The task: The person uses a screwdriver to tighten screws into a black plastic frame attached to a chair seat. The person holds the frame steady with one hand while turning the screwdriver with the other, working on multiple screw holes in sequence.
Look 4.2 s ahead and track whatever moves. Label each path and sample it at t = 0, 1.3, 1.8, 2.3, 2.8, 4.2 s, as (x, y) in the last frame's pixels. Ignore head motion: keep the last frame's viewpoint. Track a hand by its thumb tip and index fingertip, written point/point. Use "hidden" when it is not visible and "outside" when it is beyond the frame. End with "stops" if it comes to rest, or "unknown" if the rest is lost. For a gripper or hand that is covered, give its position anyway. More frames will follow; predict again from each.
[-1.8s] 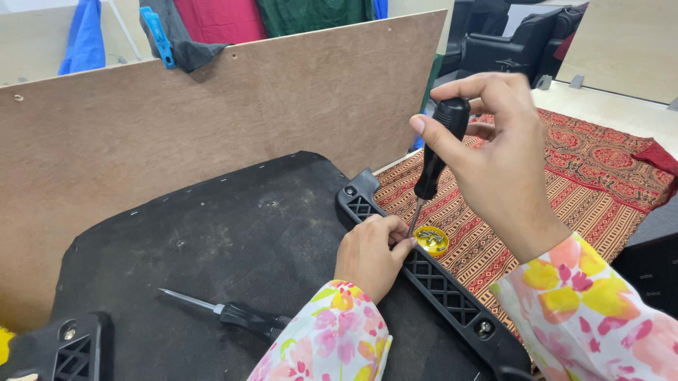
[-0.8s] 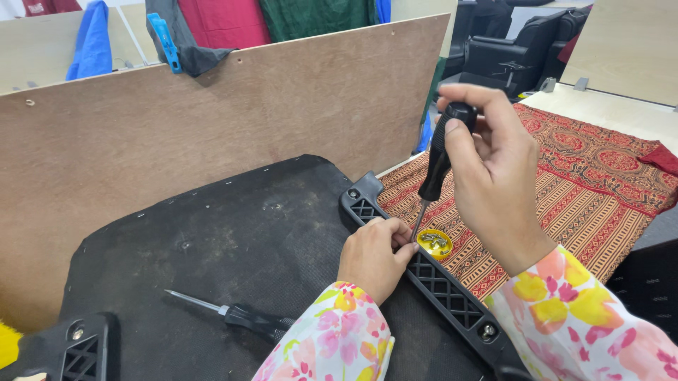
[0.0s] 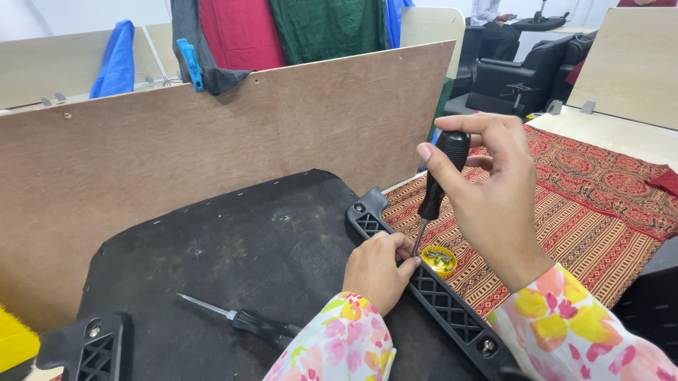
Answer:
black-handled Phillips screwdriver: (436, 190) (428, 186) (439, 189) (434, 191) (422, 195) (436, 188)
right hand: (427, 150)/(442, 126) (424, 136)/(428, 122) (436, 137)/(446, 133) (423, 145)/(438, 131) (400, 145)/(415, 132) (437, 136)/(443, 126)

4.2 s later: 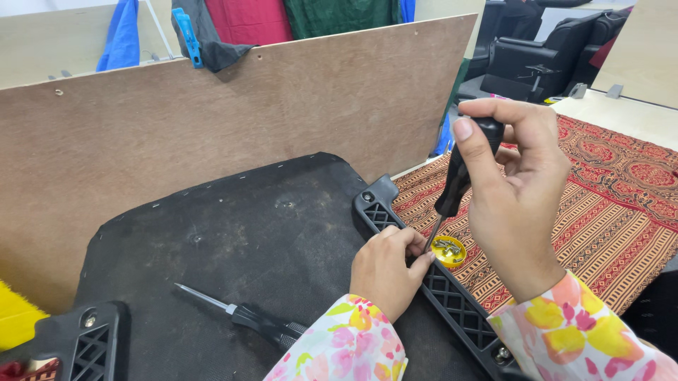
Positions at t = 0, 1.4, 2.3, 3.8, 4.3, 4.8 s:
black-handled Phillips screwdriver: (457, 183) (445, 191) (441, 190) (440, 193) (433, 190) (445, 187)
left hand: (430, 256)/(421, 251) (446, 265)/(425, 253) (455, 270)/(422, 241) (447, 264)/(428, 250) stops
right hand: (461, 124)/(469, 112) (454, 146)/(464, 116) (458, 143)/(461, 115) (428, 133)/(452, 125) (417, 136)/(439, 122) (464, 127)/(459, 108)

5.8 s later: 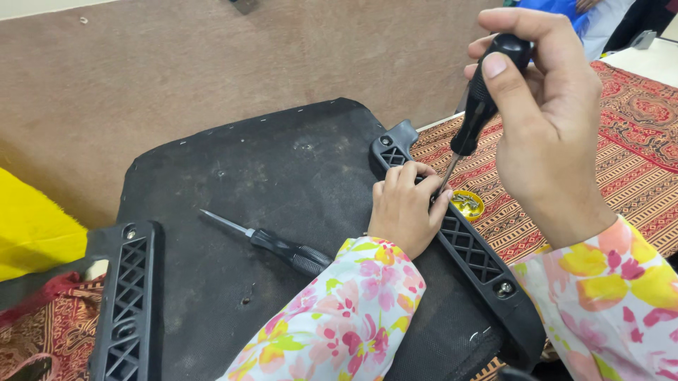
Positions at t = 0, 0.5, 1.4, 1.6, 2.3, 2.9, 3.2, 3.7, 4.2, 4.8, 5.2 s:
black-handled Phillips screwdriver: (475, 120) (490, 129) (470, 140) (477, 140) (491, 142) (464, 139) (471, 127) (487, 113) stops
left hand: (450, 194)/(442, 185) (453, 196)/(446, 185) (452, 195)/(444, 184) (478, 216)/(445, 191) (468, 200)/(446, 182) (451, 196)/(444, 181) (451, 193)/(441, 187) (458, 194)/(444, 186) (449, 193)/(438, 187) (442, 195)/(430, 190) (443, 199)/(430, 193)
right hand: (492, 58)/(491, 21) (493, 58)/(524, 42) (470, 75)/(488, 61) (476, 75)/(502, 53) (498, 76)/(524, 54) (442, 81)/(456, 82) (450, 78)/(462, 64) (481, 59)/(474, 32) (464, 57)/(459, 21) (474, 71)/(472, 36) (488, 71)/(477, 34)

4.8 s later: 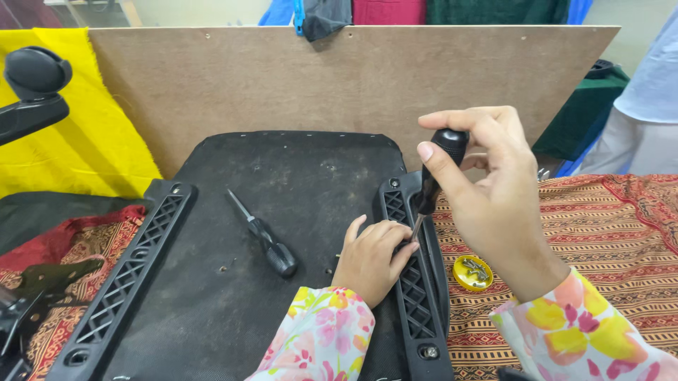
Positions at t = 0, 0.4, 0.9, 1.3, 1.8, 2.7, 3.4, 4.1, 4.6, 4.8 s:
black-handled Phillips screwdriver: (430, 188) (431, 187) (425, 184) (428, 189) (436, 190) (431, 191) (424, 209) (427, 203) (436, 194) (440, 191)
right hand: (426, 148)/(429, 120) (439, 151)/(437, 119) (429, 151)/(435, 103) (426, 143)/(431, 118) (437, 138)/(450, 123) (443, 147)/(447, 106) (415, 162)/(430, 140) (422, 161)/(443, 139) (448, 144)/(443, 116) (435, 164)/(455, 132)

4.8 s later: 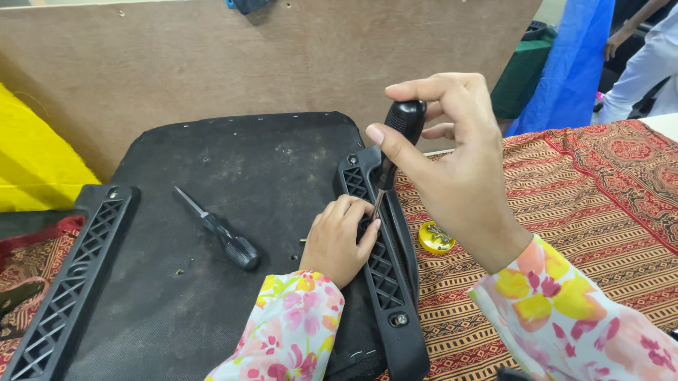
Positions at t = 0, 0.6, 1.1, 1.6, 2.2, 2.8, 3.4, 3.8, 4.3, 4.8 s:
black-handled Phillips screwdriver: (391, 162) (386, 166) (389, 163) (379, 164) (377, 169) (380, 167) (378, 169) (378, 170) (387, 156) (384, 151)
left hand: (377, 224)/(370, 216) (376, 222)/(367, 214) (379, 222)/(368, 215) (377, 223)/(368, 216) (377, 224)/(369, 217) (376, 224)/(369, 216) (378, 222)/(368, 215) (376, 220)/(368, 213) (371, 213)/(366, 213) (370, 211)/(369, 207)
right hand: (384, 134)/(400, 99) (371, 115)/(378, 86) (398, 109)/(389, 87) (377, 130)/(387, 65) (371, 111)/(378, 102) (368, 114)/(371, 75) (371, 120)/(380, 98) (362, 131)/(377, 100) (380, 134)/(389, 74) (374, 129)/(379, 71)

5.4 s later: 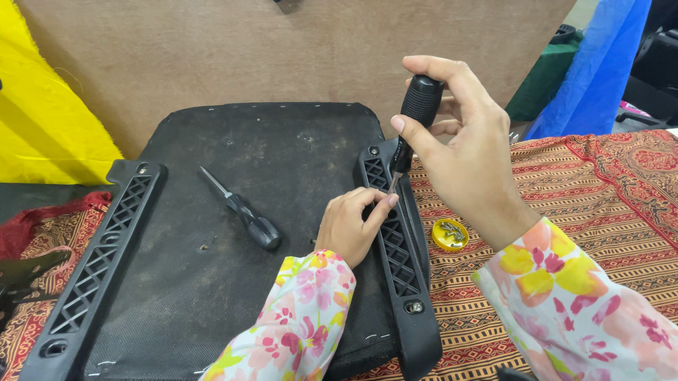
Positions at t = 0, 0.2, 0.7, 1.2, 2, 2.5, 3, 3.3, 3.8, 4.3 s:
black-handled Phillips screwdriver: (408, 141) (444, 133) (404, 161) (379, 176) (418, 156) (398, 173) (392, 181) (427, 133) (405, 81) (402, 83)
left hand: (393, 199)/(386, 204) (386, 208)/(378, 206) (376, 216)/(378, 211) (391, 211)/(390, 193) (361, 176)/(357, 178) (328, 221)/(321, 214) (330, 186)/(318, 171) (363, 162)/(369, 156) (381, 144)/(387, 140) (385, 149)/(388, 144)
right hand: (399, 121)/(410, 63) (442, 104)/(487, 52) (459, 164)/(442, 179) (436, 186)/(400, 192) (475, 158)/(457, 164) (443, 175)/(422, 185) (428, 177)/(429, 168) (437, 109)/(464, 91) (391, 63)/(415, 34) (385, 65)/(405, 37)

